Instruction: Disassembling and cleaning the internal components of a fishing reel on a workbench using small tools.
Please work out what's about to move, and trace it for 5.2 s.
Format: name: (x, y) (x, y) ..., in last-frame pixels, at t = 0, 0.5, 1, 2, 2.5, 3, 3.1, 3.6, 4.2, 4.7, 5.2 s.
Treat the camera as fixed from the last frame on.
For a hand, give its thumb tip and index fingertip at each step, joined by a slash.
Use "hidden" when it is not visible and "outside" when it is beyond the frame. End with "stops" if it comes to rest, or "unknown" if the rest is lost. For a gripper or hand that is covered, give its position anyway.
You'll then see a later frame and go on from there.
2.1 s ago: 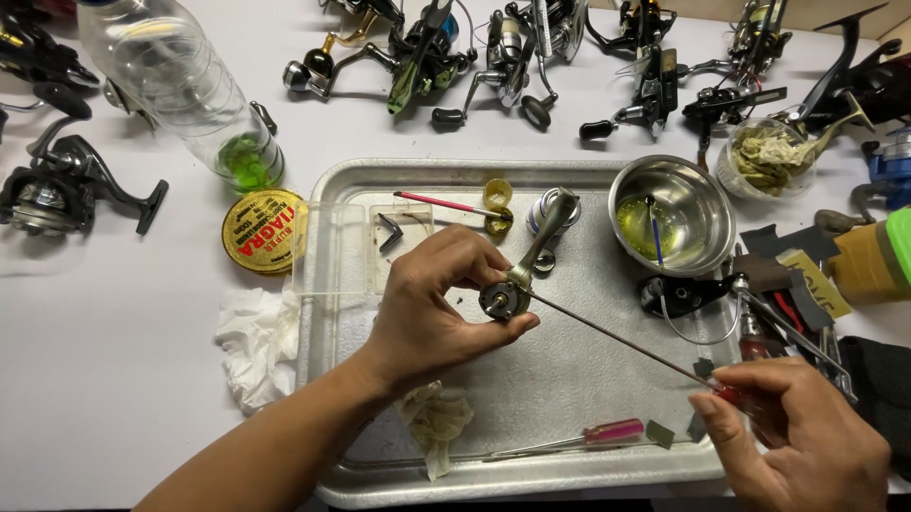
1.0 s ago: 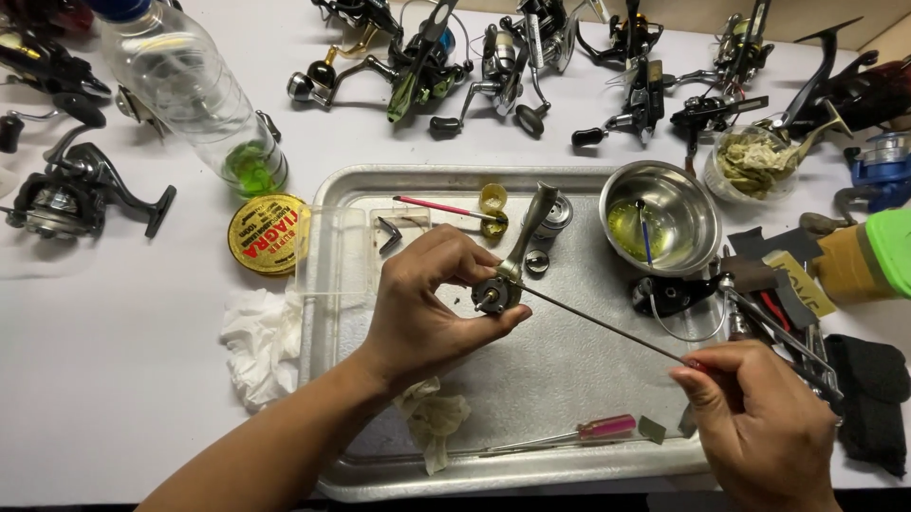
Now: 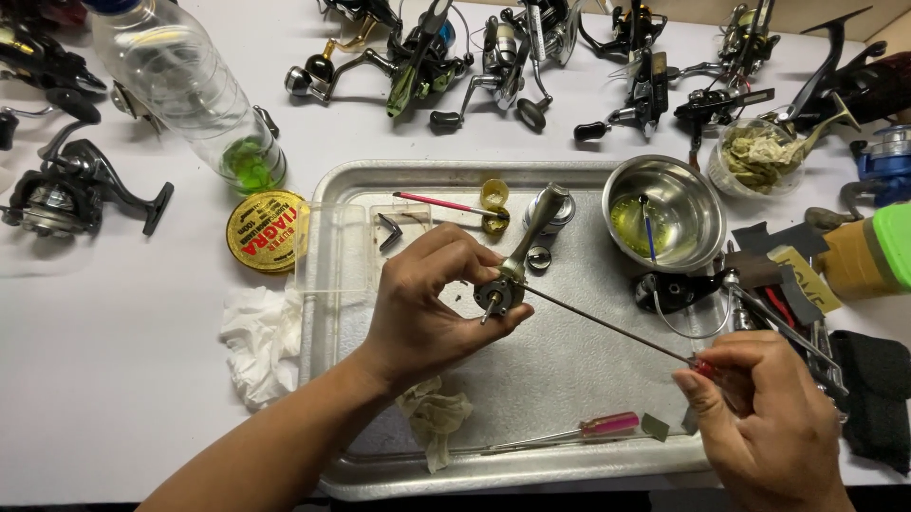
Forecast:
olive-silver fishing reel body: (511, 277) (513, 278) (513, 281) (520, 283) (516, 280) (524, 282) (522, 281) (527, 285) (522, 285) (524, 282) (491, 238)
long screwdriver with red and clear handle: (649, 346) (650, 349) (650, 351) (649, 357) (647, 359) (623, 362) (626, 357) (619, 371) (614, 365) (615, 363) (620, 339)
left hand: (531, 306)/(485, 289) (528, 309)/(484, 292) (531, 312)/(487, 292) (532, 312)/(488, 295) (533, 312)/(490, 293) (538, 318)/(497, 303) (539, 316)/(494, 299) (541, 319)/(495, 308) (538, 318)/(495, 308) (539, 315)/(491, 304) (510, 272)/(465, 252)
right hand: (682, 374)/(711, 357) (704, 371)/(687, 376) (679, 377)/(699, 365) (689, 379)/(669, 388) (676, 385)/(674, 360) (661, 379)/(628, 368) (647, 383)/(636, 352) (645, 392)/(630, 380) (636, 394)/(621, 379) (635, 386)/(615, 364) (643, 373)/(615, 332)

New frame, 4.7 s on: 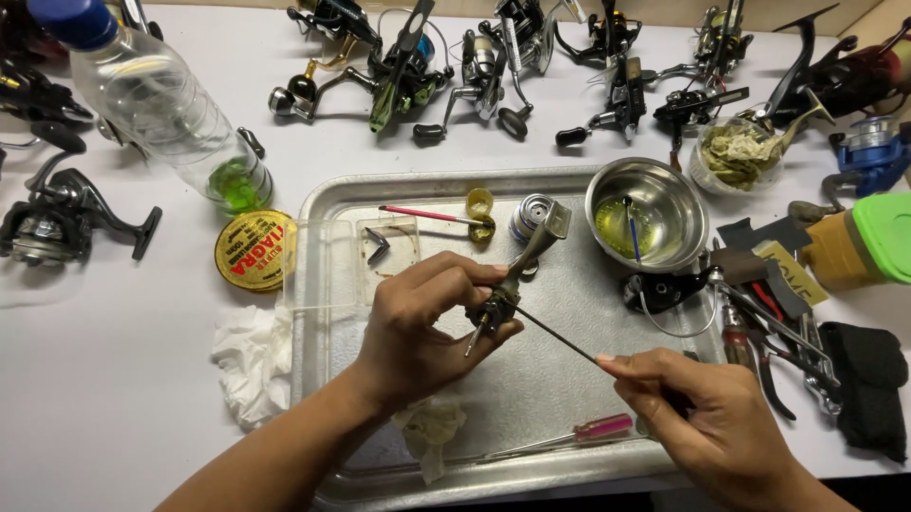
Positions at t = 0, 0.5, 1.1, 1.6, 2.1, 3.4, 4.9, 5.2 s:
olive-silver fishing reel body: (505, 292) (471, 250) (374, 192) (385, 192) (395, 200) (483, 252) stops
long screwdriver with red and clear handle: (604, 367) (608, 342) (542, 287) (490, 277) (473, 276) (565, 246) (583, 239) (580, 241)
left hand: (522, 323)/(474, 315) (492, 282)/(445, 264) (376, 218)/(334, 221) (364, 223)/(344, 213) (374, 229)/(355, 215) (471, 275)/(439, 251) (467, 266)/(436, 255) (465, 265)/(439, 251)
right hand: (624, 389)/(604, 368) (631, 375)/(602, 335) (535, 320)/(524, 315) (455, 314)/(446, 302) (452, 311)/(454, 303) (518, 288)/(520, 282) (515, 295)/(514, 288) (515, 301)/(516, 289)

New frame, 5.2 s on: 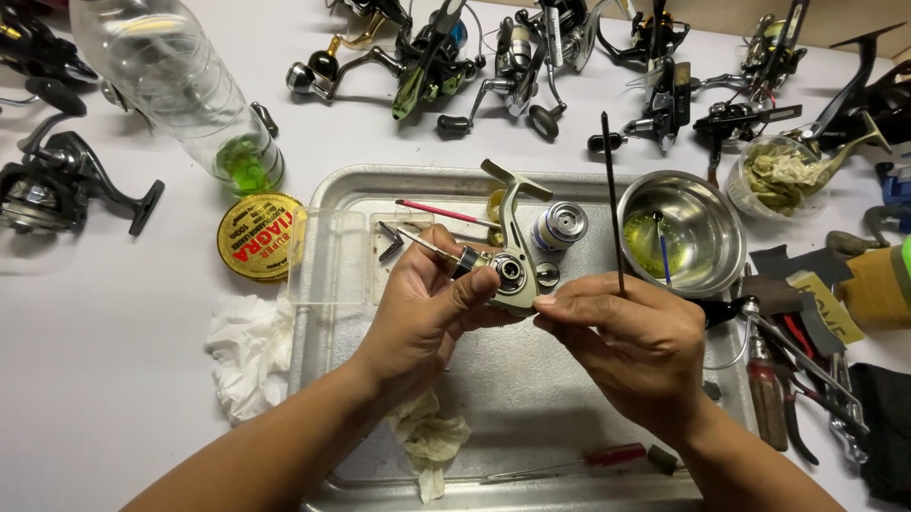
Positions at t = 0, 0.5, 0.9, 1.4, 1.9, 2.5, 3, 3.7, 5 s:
olive-silver fishing reel body: (510, 265) (499, 252) (472, 234) (465, 237) (467, 239) (468, 241) (467, 244) (465, 238) (457, 229)
long screwdriver with red and clear handle: (619, 263) (658, 220) (686, 237) (646, 264) (645, 265) (643, 267) (642, 272) (641, 282) (630, 284)
left hand: (487, 276)/(458, 257) (464, 247)/(454, 242) (447, 234)/(434, 220) (451, 234)/(428, 224) (453, 235)/(425, 228) (455, 237)/(430, 227) (460, 238)/(427, 233) (469, 244)/(429, 237) (462, 240)/(420, 236)
right hand: (539, 321)/(542, 308) (653, 281)/(674, 235) (696, 252)/(697, 234) (675, 251)/(676, 251) (669, 248)/(665, 252) (669, 254)/(661, 252) (673, 265)/(654, 259) (664, 284)/(695, 275) (648, 296)/(668, 289)

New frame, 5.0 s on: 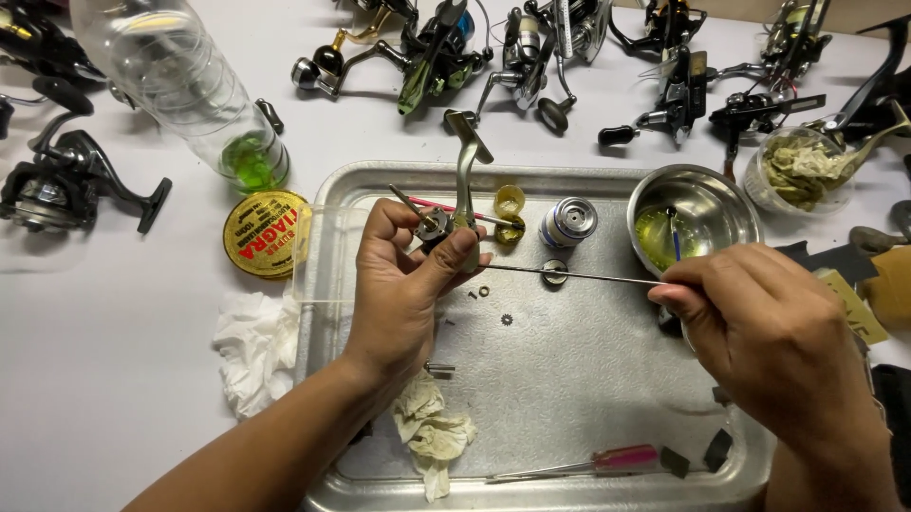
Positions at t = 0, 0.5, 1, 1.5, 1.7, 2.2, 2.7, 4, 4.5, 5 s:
olive-silver fishing reel body: (461, 225) (461, 222) (454, 219) (454, 221) (451, 215) (451, 215) (451, 212) (531, 314) (547, 318) (554, 338)
long screwdriver with red and clear handle: (641, 282) (637, 288) (627, 290) (601, 294) (590, 293) (590, 300) (591, 327) (553, 385) stops
reel crank handle with black knob: hidden hidden hidden hidden hidden hidden hidden (372, 352) (372, 352) (382, 374)
left hand: (466, 236)/(424, 232) (467, 238)/(432, 232) (459, 235)/(424, 229) (466, 238)/(425, 234) (463, 235)/(432, 228) (463, 243)/(427, 225) (422, 214)/(407, 204) (525, 294)/(549, 260) (372, 302)/(407, 312) (400, 387)/(389, 359)
right hand: (659, 294)/(680, 286) (651, 302)/(659, 290) (641, 302)/(649, 289) (599, 293)/(611, 291) (602, 299)/(584, 285) (600, 311)/(581, 292) (607, 334)/(598, 322) (652, 321)/(571, 333) (666, 364)/(629, 393) (692, 385)/(640, 411)

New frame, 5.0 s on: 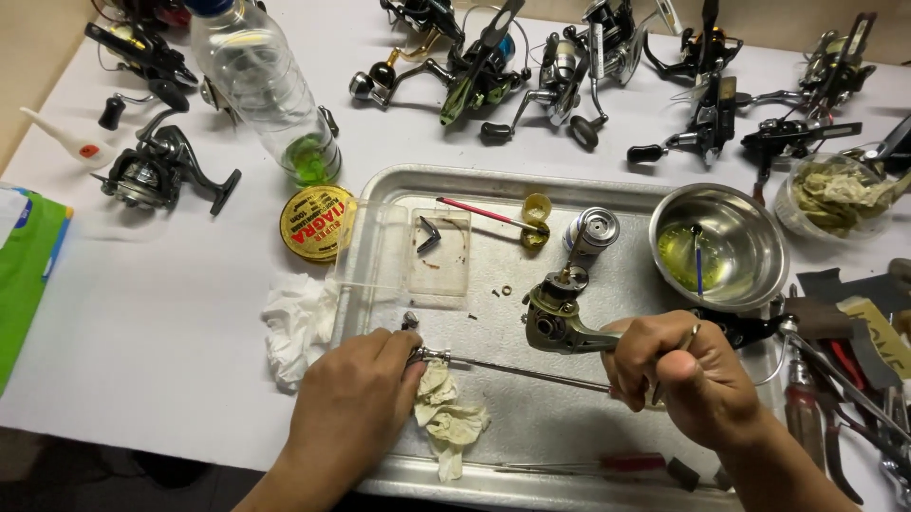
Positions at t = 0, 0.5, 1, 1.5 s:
reel crank handle with black knob: (406, 356) (439, 371) (467, 354) (504, 349)
left hand: (421, 369)/(413, 343) (454, 378)/(446, 365) (481, 356)/(485, 347) (527, 362)/(515, 359)
right hand: (678, 363)/(639, 398) (684, 367)/(640, 401) (649, 390)/(632, 414) (655, 396)/(646, 413)

